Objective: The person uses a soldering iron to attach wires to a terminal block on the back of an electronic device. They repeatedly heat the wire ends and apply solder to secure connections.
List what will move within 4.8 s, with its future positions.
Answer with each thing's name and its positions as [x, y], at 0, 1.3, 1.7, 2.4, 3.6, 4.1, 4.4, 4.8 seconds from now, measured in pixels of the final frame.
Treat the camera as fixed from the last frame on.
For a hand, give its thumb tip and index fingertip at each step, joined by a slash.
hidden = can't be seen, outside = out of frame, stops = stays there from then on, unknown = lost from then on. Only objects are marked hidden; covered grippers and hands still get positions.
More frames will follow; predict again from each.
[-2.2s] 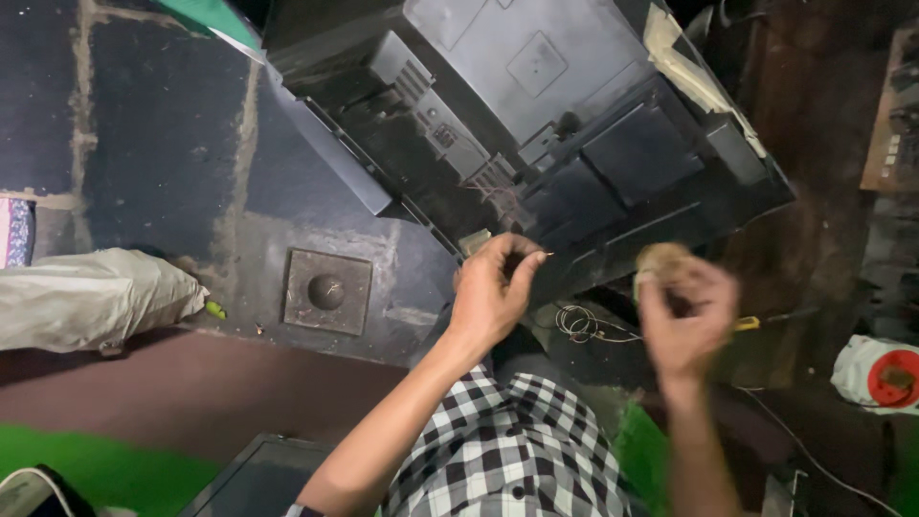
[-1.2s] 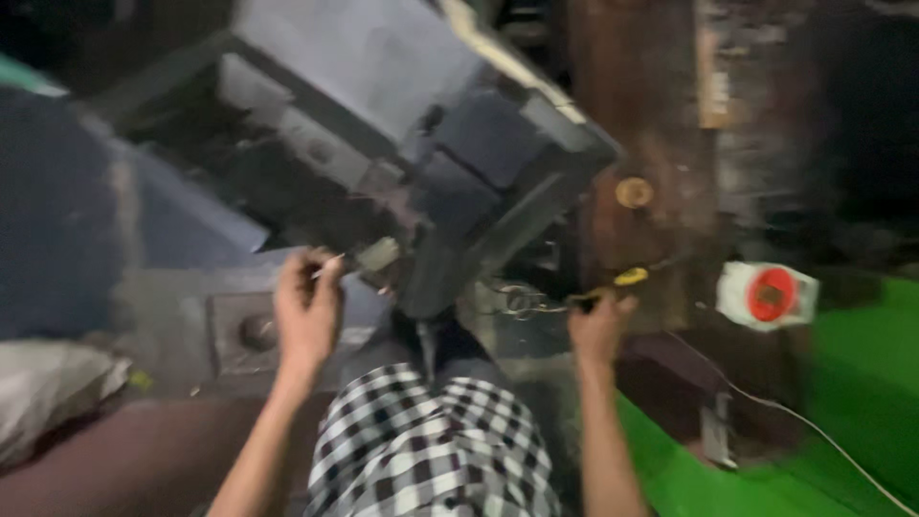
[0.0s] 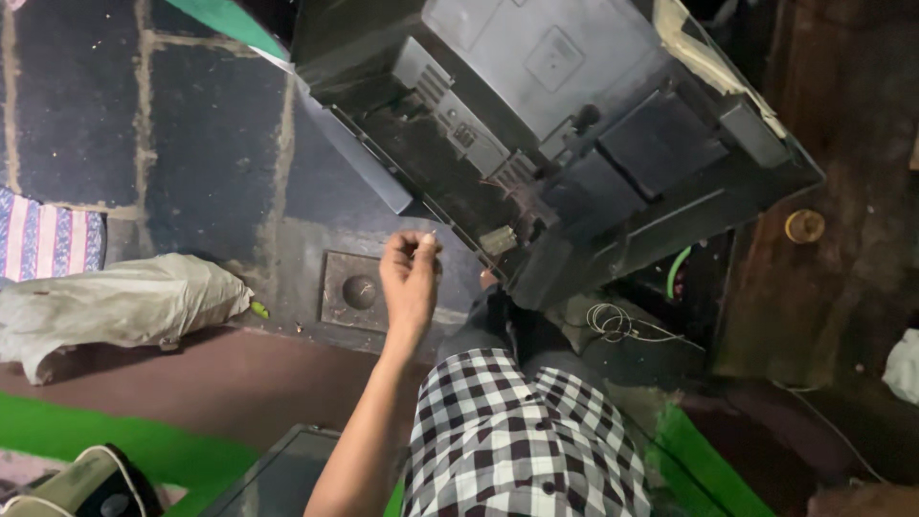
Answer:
yellow soldering iron: hidden hidden [865, 366] [843, 331] [614, 306] [561, 238] [555, 233] [556, 229]
thin wire with stripped end: [429, 237] [465, 232] [478, 236] [490, 238] [476, 238] [480, 184] [479, 191] [458, 194]
left hand: [428, 238]/[426, 242] [464, 235]/[463, 239] [475, 238]/[473, 243] [488, 238]/[484, 244] [477, 232]/[474, 234] [480, 187]/[479, 186] [477, 196]/[475, 195] [460, 195]/[460, 195]
right hand: [667, 375]/[672, 350] [893, 428]/[862, 383] [882, 381]/[883, 363] [850, 332]/[852, 324] [643, 301]/[612, 305] [580, 232]/[562, 248] [572, 223]/[552, 234] [573, 218]/[554, 229]

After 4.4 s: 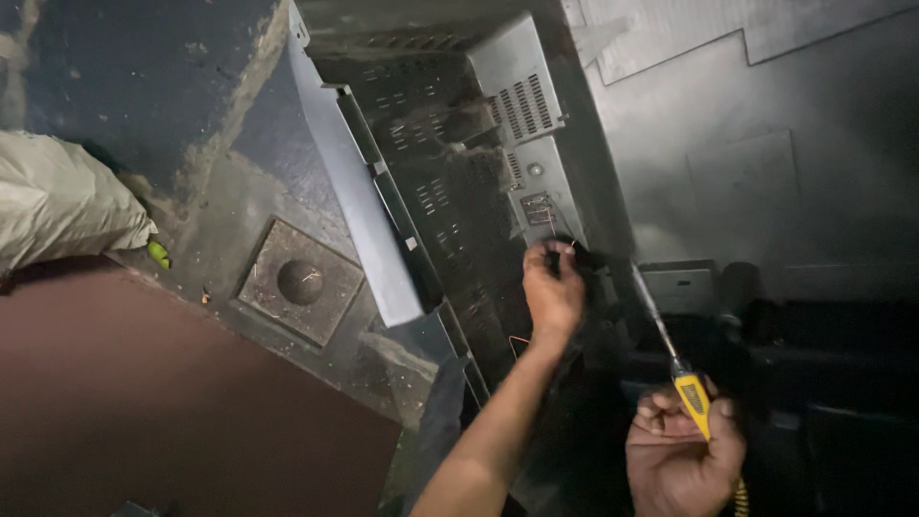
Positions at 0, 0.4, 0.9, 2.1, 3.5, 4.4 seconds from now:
yellow soldering iron: [691, 393] [695, 389] [703, 390] [710, 391] [631, 308] [629, 303]
thin wire with stripped end: [569, 247] [539, 236] [581, 241] [564, 237] [563, 244] [562, 244]
left hand: [563, 252]/[562, 249] [540, 239]/[541, 239] [574, 246]/[576, 246] [563, 239]/[566, 240] [563, 247]/[566, 249] [563, 245]/[567, 248]
right hand: [730, 400]/[685, 392] [736, 397]/[690, 386] [737, 397]/[709, 383] [743, 400]/[719, 393] [618, 306]/[621, 286] [616, 296]/[618, 277]

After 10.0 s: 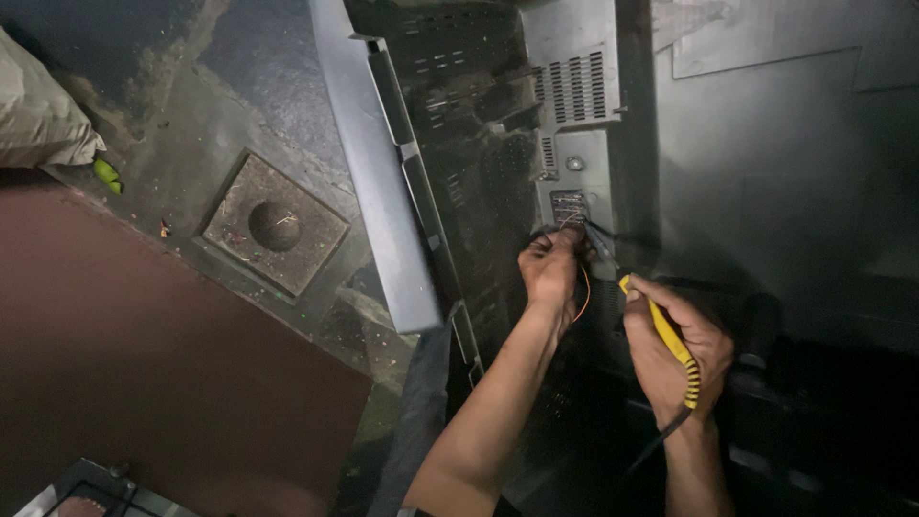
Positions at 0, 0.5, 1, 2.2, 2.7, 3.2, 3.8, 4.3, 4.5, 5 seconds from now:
small round flux tin: hidden hidden hidden hidden hidden hidden outside outside outside [693, 436]
yellow soldering iron: [649, 306] [648, 306] [680, 331] [664, 326] [723, 442] outside outside outside outside [741, 457]
thin wire with stripped end: [573, 227] [572, 226] [570, 223] [567, 224] [590, 269] [609, 330] [620, 368] [645, 378] [644, 376] [666, 412]
left hand: [575, 225]/[581, 235] [573, 227]/[578, 233] [569, 226]/[578, 229] [569, 228]/[574, 232] [589, 270]/[587, 271] [612, 324]/[612, 324] [612, 370]/[613, 371] [637, 380]/[638, 376] [634, 381]/[639, 374] [657, 416]/[651, 405]
right hand: [635, 296]/[640, 275] [633, 300]/[639, 277] [670, 317]/[678, 300] [655, 319]/[664, 300] [746, 467]/[741, 440] outside outside outside outside [657, 438]/[731, 453]

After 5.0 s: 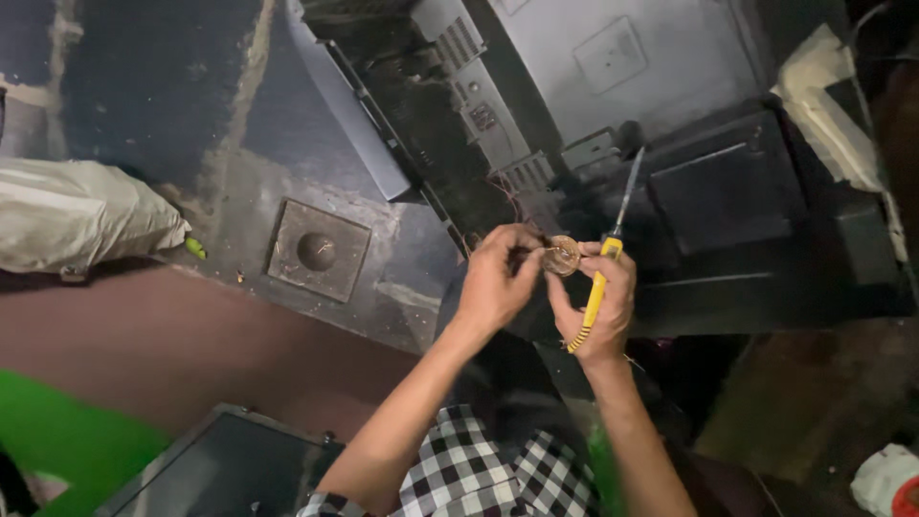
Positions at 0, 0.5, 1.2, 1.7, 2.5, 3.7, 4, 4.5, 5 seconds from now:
small round flux tin: [561, 256] [560, 260] [695, 399] [836, 442] stops
yellow soldering iron: [606, 263] [600, 268] [741, 457] [846, 489] outside [840, 497] [843, 501] outside [655, 381]
thin wire with stripped end: [546, 248] [545, 248] [548, 241] [540, 231] [537, 220] [543, 224] [543, 224] [533, 231] [539, 244]
left hand: [539, 253]/[533, 246] [539, 249]/[532, 244] [541, 243]/[536, 240] [534, 234]/[534, 233] [537, 224]/[532, 221] [541, 227]/[537, 225] [540, 226]/[536, 223] [531, 234]/[524, 232] [532, 248]/[534, 249]
right hand: [548, 273]/[588, 256] [550, 279]/[580, 265] [671, 397]/[722, 417] [806, 435]/[855, 468] outside [849, 490]/[851, 479] [855, 499]/[855, 487] outside [640, 376]/[651, 361]

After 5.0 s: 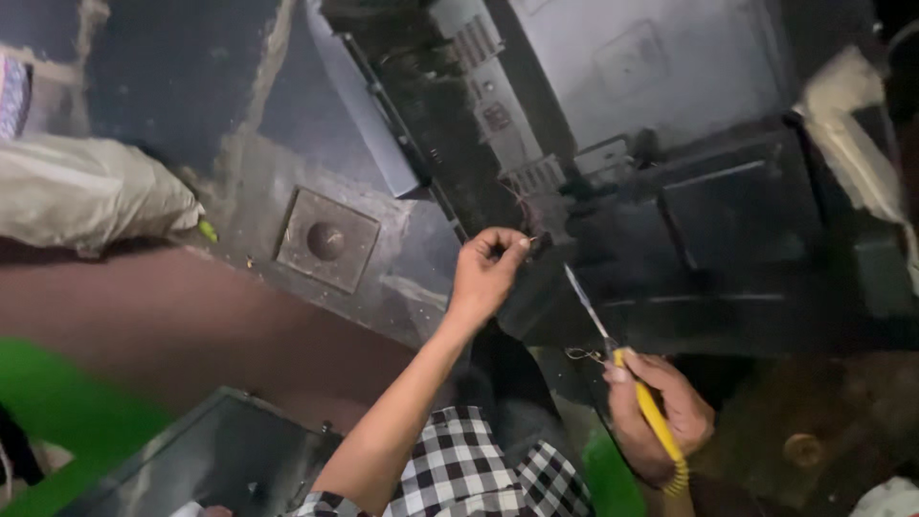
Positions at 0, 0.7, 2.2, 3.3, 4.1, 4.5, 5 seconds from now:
yellow soldering iron: [632, 376] [579, 330] [580, 332] [579, 330] [580, 329] [579, 328] [623, 304]
right hand: [619, 371]/[630, 356] [568, 315]/[574, 307] [568, 320]/[572, 308] [567, 320]/[570, 306] [565, 317]/[571, 305] [569, 319]/[572, 307] [640, 296]/[627, 302]

